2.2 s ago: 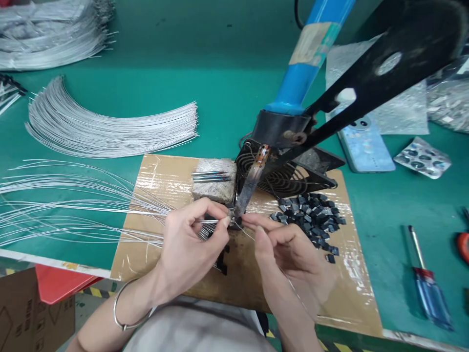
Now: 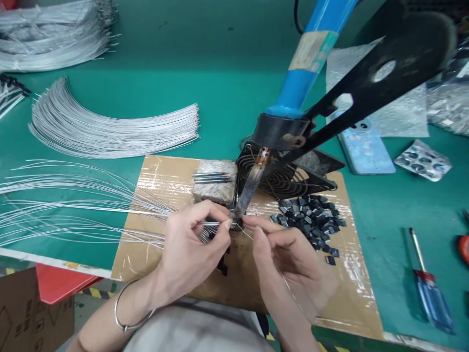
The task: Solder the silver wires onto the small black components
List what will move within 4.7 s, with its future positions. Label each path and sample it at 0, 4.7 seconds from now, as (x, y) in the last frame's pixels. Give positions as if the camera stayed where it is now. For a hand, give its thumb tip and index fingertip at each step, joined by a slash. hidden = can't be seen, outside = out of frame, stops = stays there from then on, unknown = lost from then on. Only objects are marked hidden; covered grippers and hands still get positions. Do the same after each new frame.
thin solder wire strand: (276, 266) (287, 261)
right hand: (254, 230)/(259, 253) (275, 231)/(274, 237)

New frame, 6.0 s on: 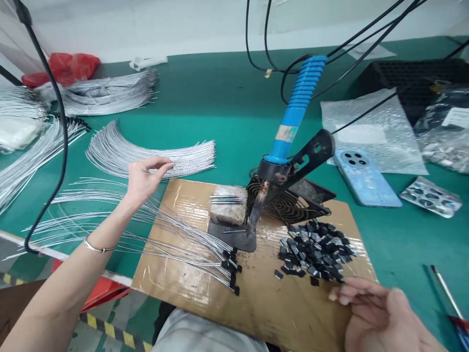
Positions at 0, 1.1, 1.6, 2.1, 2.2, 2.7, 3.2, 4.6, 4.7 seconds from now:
thin solder wire strand: hidden (282, 297) (273, 292) (308, 287) (309, 282) (274, 277) (284, 276) (278, 277) (280, 278)
silver wire pair: hidden (153, 212) (154, 212) (159, 218) (161, 218) (159, 221) (153, 236) (159, 235) (159, 235)
left hand: (172, 164)/(173, 165) (198, 254)/(187, 259) (215, 279)/(220, 262) (237, 261)/(233, 273) (237, 261)/(232, 271) (222, 257)/(227, 265) (232, 254)/(230, 259) (240, 263)/(233, 277) (240, 262)/(233, 276)
right hand: (380, 287)/(358, 290) (243, 273)/(248, 296) (247, 279)/(248, 296) (295, 268)/(281, 282) (331, 276)/(280, 268) (268, 266)/(247, 272) (282, 262)/(261, 274) (251, 264)/(251, 279) (251, 264)/(248, 275)

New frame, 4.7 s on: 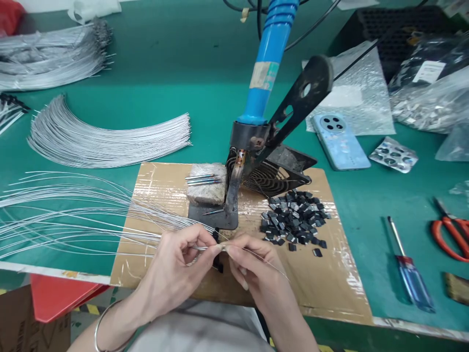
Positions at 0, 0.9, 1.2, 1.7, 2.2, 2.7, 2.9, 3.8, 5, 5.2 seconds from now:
thin solder wire strand: (258, 255) (255, 254) (257, 254) (257, 253) (258, 250) (255, 256) (255, 256) (258, 255) (257, 259) (280, 255)
left hand: (219, 245)/(213, 259) (216, 240)/(214, 253) (216, 240)/(214, 253) (217, 239)/(215, 254) (216, 234)/(213, 248) (214, 238)/(212, 251) (214, 240)/(213, 250) (214, 241)/(213, 255) (217, 237)/(216, 251) (215, 234)/(214, 246)
right hand: (230, 246)/(227, 257) (230, 238)/(229, 255) (232, 238)/(225, 250) (232, 238)/(227, 252) (238, 235)/(226, 237) (227, 242)/(223, 242) (227, 242)/(222, 243) (230, 243)/(225, 251) (229, 239)/(223, 245) (296, 240)/(249, 240)

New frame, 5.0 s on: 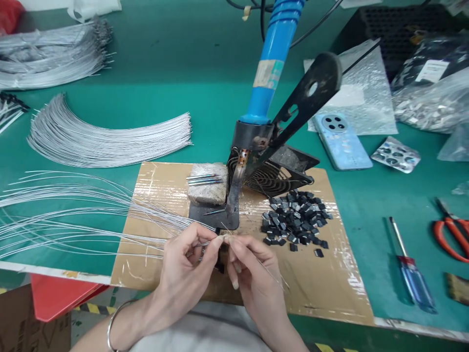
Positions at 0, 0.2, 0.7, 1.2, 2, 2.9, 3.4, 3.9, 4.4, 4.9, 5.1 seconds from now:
thin solder wire strand: (259, 259) (282, 255) (293, 262) (290, 267) (277, 260) (269, 259) (269, 259) (269, 257) (272, 262) (267, 271) (268, 268)
silver wire pair: (123, 235) (123, 235) (123, 239) (123, 237) (126, 236) (127, 232) (127, 231) (127, 230) (129, 229) (130, 224) (130, 222)
small black component: hidden hidden (263, 242) (263, 243) (237, 243) (232, 245) (232, 245) (232, 244) (234, 238) (233, 230) (232, 224)
left hand: (218, 238)/(217, 251) (216, 235)/(215, 246) (215, 237)/(218, 243) (214, 237)/(218, 243) (220, 242)/(219, 252) (221, 242)/(220, 253) (222, 242)/(220, 254) (222, 243)/(220, 252) (226, 236)/(224, 246) (224, 231)/(221, 238) (223, 227)/(221, 234)
right hand: (230, 239)/(224, 245) (297, 240)/(250, 241) (266, 248)/(265, 243) (264, 244)/(263, 238) (240, 239)/(238, 239) (234, 239)/(230, 241) (234, 239)/(231, 240) (235, 238)/(230, 241) (252, 235)/(233, 230) (252, 243)/(252, 260) (247, 243)/(251, 257)

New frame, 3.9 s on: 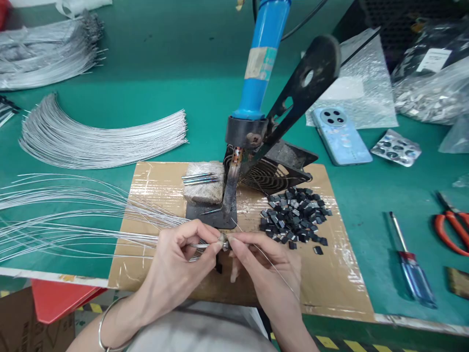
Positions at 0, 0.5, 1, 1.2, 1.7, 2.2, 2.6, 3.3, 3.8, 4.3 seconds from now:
thin solder wire strand: (267, 258) (270, 263) (265, 272) (266, 269) (267, 254) (267, 255) (267, 255) (265, 255) stops
silver wire pair: (121, 234) (123, 233) (124, 228) (123, 225) (122, 221) (121, 220) stops
small black component: (229, 244) (232, 239) (230, 230) (229, 224) (227, 219) stops
left hand: (220, 244)/(217, 253) (223, 237)/(221, 247) (221, 231)/(219, 239) (220, 227)/(218, 235) (217, 217)/(216, 225) (216, 219)/(215, 225) stops
right hand: (232, 239)/(227, 242) (250, 235)/(230, 231) (250, 243)/(250, 260) (245, 244)/(249, 258) (246, 230)/(253, 248) (246, 229)/(252, 251) (246, 230)/(251, 249) (243, 230)/(250, 250) stops

